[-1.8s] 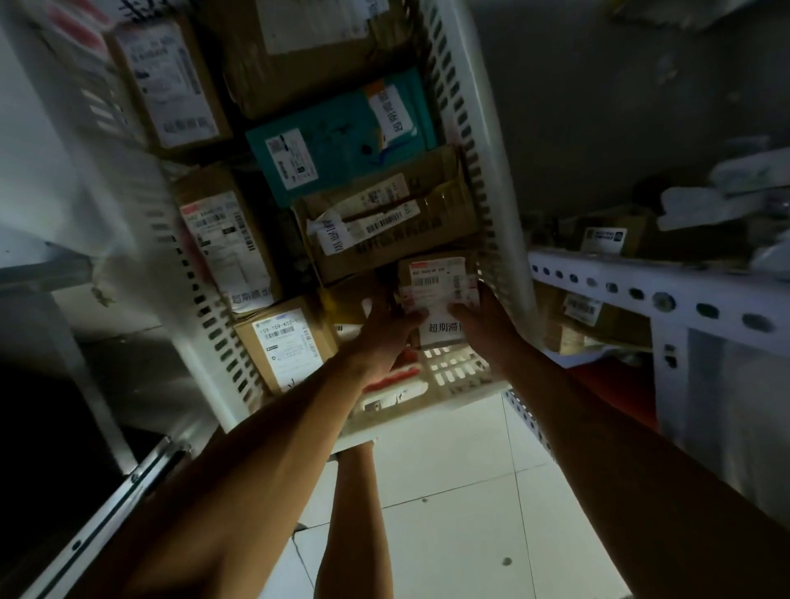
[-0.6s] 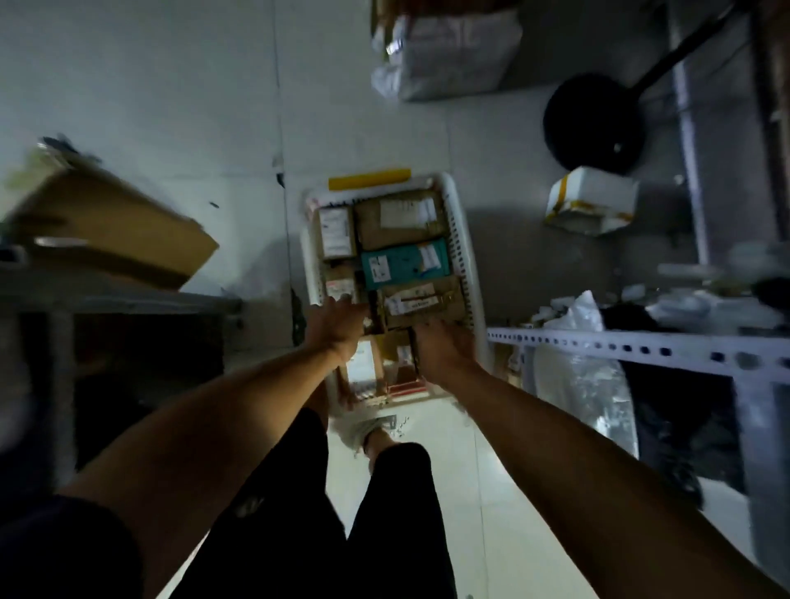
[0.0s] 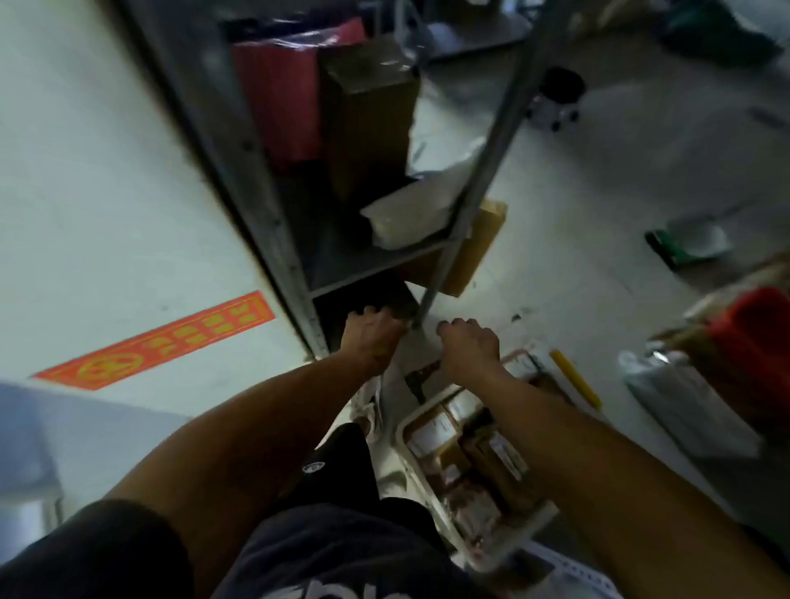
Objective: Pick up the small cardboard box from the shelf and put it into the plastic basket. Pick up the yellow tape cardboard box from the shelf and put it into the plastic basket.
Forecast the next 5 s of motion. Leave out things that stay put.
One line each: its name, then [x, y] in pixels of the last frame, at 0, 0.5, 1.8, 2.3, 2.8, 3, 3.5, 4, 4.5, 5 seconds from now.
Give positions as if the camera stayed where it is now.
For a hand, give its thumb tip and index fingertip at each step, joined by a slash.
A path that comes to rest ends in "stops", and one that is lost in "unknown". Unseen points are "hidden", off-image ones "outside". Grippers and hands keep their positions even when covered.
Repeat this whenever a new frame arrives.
worn cardboard box with yellow tape: hidden hidden hidden outside outside outside outside outside [283, 478] [434, 468]
left hand: [390, 338]/[405, 321] outside/[17, 483] unknown
right hand: [450, 355]/[442, 334] [106, 451]/[80, 438] outside outside outside outside outside [42, 580]/[82, 499] [305, 507]/[338, 455] [426, 499]/[463, 485]

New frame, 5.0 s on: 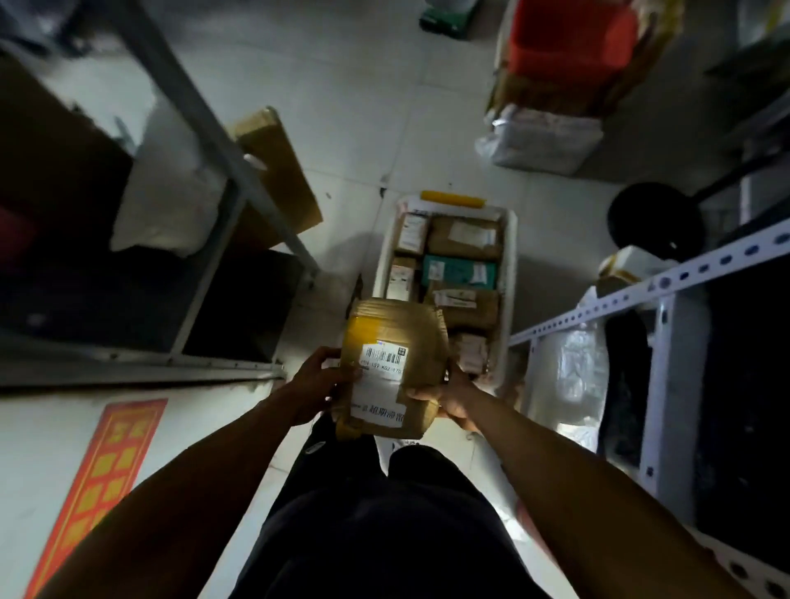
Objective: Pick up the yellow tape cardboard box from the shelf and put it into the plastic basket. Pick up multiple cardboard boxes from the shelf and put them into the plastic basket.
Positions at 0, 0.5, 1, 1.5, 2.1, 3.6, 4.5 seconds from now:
worn cardboard box with yellow tape: [391, 368] [421, 350] [443, 352] [462, 351] [452, 350] [422, 374] hidden
left hand: [362, 376]/[350, 358] [397, 334]/[399, 320] [436, 330]/[439, 323] [458, 329]/[458, 328] [440, 331]/[444, 329] [150, 526]/[149, 487] outside
right hand: [400, 395]/[429, 358] [421, 377]/[442, 361] [434, 365]/[447, 360] [450, 342]/[458, 350] [431, 352]/[437, 357] [206, 431]/[167, 441] outside

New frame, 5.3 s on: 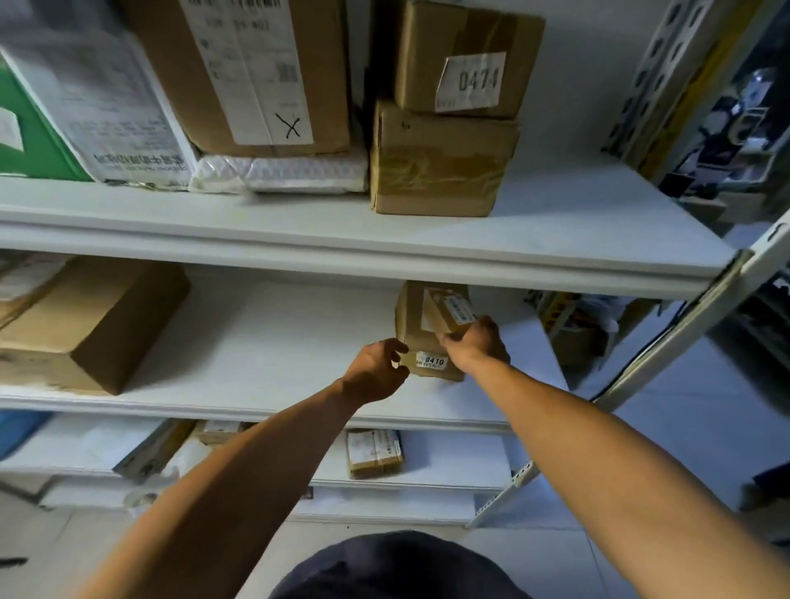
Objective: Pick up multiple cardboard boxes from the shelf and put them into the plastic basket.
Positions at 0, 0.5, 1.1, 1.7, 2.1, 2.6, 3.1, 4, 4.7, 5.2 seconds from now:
small narrow orange-brown box: [449, 312] [355, 395] [261, 451] [247, 414] [272, 361] [313, 352] stops
cardboard box labelled 0410: [427, 333] [427, 333] [427, 333] [427, 333] [427, 333] [433, 329] [425, 376] [350, 449] [375, 436] [388, 402]
left hand: [404, 369]/[405, 353] [322, 355]/[338, 387] [232, 480]/[248, 417] [252, 413]/[243, 407] [294, 374]/[245, 376] [410, 346]/[411, 335] [405, 375]/[389, 376] [304, 447]/[334, 467] [308, 384]/[322, 406] [344, 358]/[351, 373]
right hand: [439, 332]/[476, 323] [389, 421]/[383, 372] [295, 448]/[306, 427] [346, 423]/[349, 411] [445, 370]/[476, 362] [449, 358]/[450, 332] [453, 369]/[467, 389] [393, 436]/[411, 418] [410, 423]/[372, 451] [430, 386]/[392, 413]

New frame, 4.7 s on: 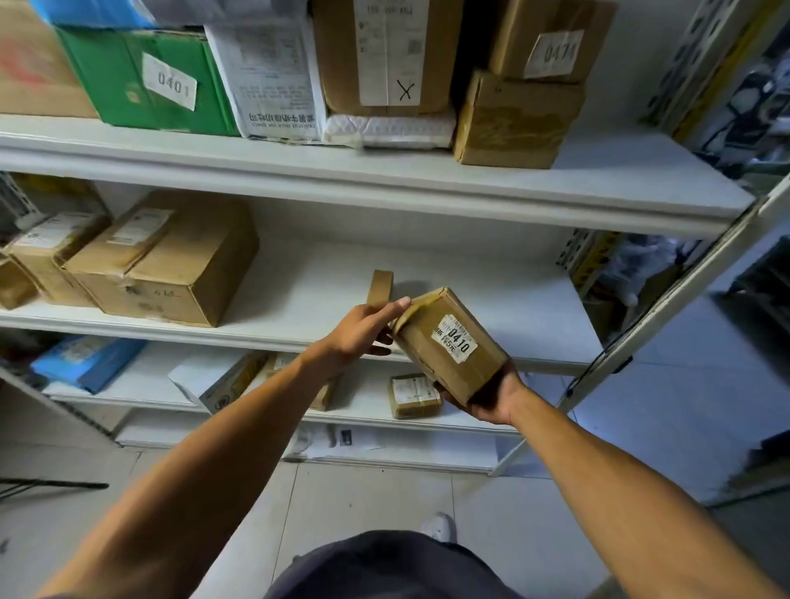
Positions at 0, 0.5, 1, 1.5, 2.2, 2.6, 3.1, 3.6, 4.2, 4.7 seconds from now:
cardboard box labelled 0410: [451, 346] [459, 322] [456, 292] [457, 291] [450, 294] stops
long cardboard box labelled 0474: [547, 40] [547, 40] [547, 40] [547, 40] [547, 40] [540, 24] [567, 16] [593, 103] [638, 303] outside
left hand: [405, 298]/[410, 320] [433, 279]/[432, 296] [428, 315]/[431, 304] [436, 311]/[429, 297] [492, 144]/[488, 93] [566, 78]/[543, 8] [530, 35]/[513, 42] [560, 119]/[540, 96] [568, 302]/[593, 269] outside/[745, 597]
right hand: [475, 340]/[443, 363] [490, 314]/[458, 335] [480, 291]/[473, 291] [478, 301]/[483, 290] [541, 160]/[544, 134] [562, 51]/[632, 7] [627, 36]/[619, 79] [620, 154]/[654, 92] [628, 361]/[715, 301] outside

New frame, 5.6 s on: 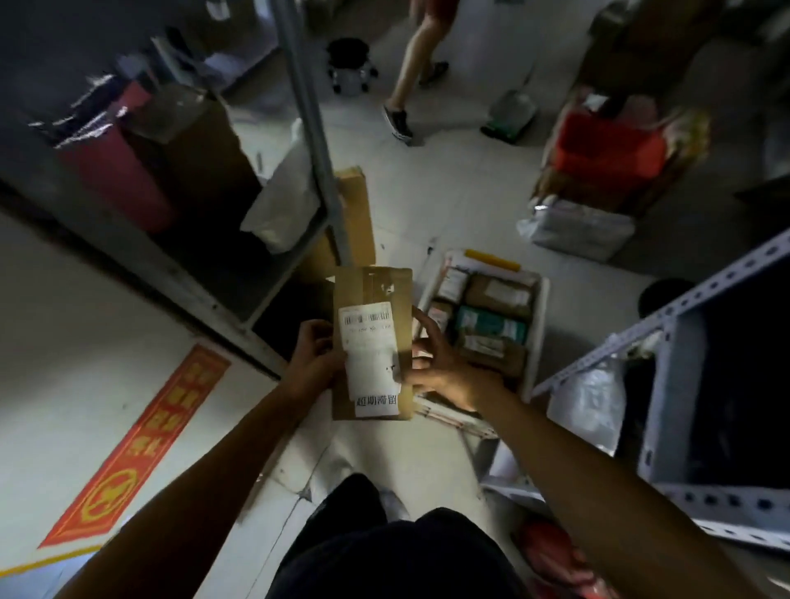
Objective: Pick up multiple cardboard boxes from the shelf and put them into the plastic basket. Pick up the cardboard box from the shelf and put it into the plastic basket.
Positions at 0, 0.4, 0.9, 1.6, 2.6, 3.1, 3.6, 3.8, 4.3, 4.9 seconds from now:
long cardboard box labelled 0474: [373, 343] [452, 298] [485, 265] [506, 314] [501, 256] hidden hidden hidden hidden hidden
left hand: [354, 353]/[336, 328] [425, 300]/[428, 282] [472, 257]/[472, 250] [479, 297]/[480, 295] [482, 246]/[493, 230] [376, 250]/[378, 239] [177, 465]/[166, 446] outside unknown
right hand: [395, 385]/[405, 313] [458, 327]/[487, 293] [483, 282]/[512, 275] [489, 309]/[505, 333] [509, 255]/[513, 243] [419, 247]/[410, 234] [197, 389]/[174, 397] [105, 543]/[58, 561] unknown

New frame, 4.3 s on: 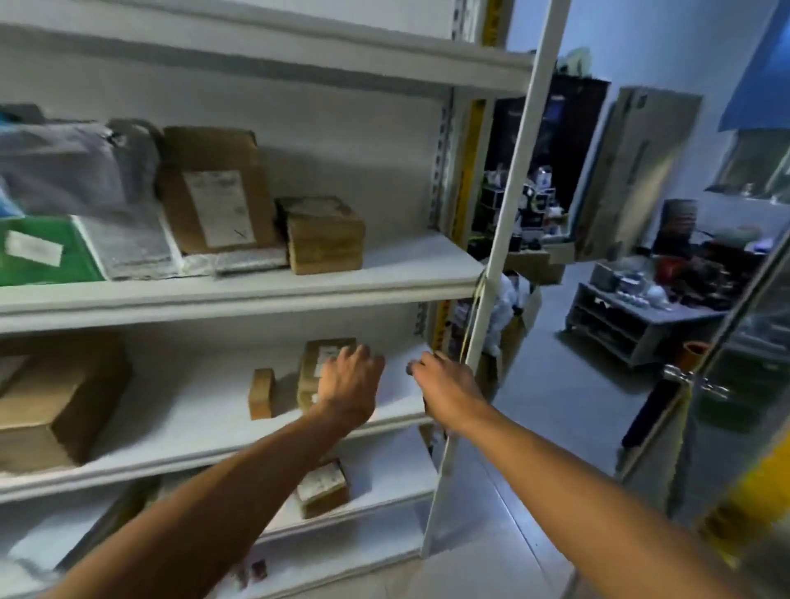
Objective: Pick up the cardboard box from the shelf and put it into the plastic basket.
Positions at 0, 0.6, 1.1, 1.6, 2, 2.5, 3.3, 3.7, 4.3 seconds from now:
taped cardboard box with slanted label: [321, 233] [307, 225] [310, 222] [325, 249] [332, 270] [361, 312] [413, 363] [438, 433] outside
left hand: [368, 378]/[379, 363] [305, 269]/[295, 227] [287, 213]/[281, 221] [287, 254]/[278, 255] [287, 270]/[292, 277] [312, 319]/[325, 335] [371, 362]/[386, 333] [390, 421]/[417, 396] outside
right hand: [431, 387]/[413, 366] [338, 258]/[368, 222] [351, 216]/[354, 235] [360, 247]/[358, 248] [362, 271]/[367, 268] [394, 321]/[396, 300] [449, 379]/[456, 369] [475, 464]/[485, 452] outside

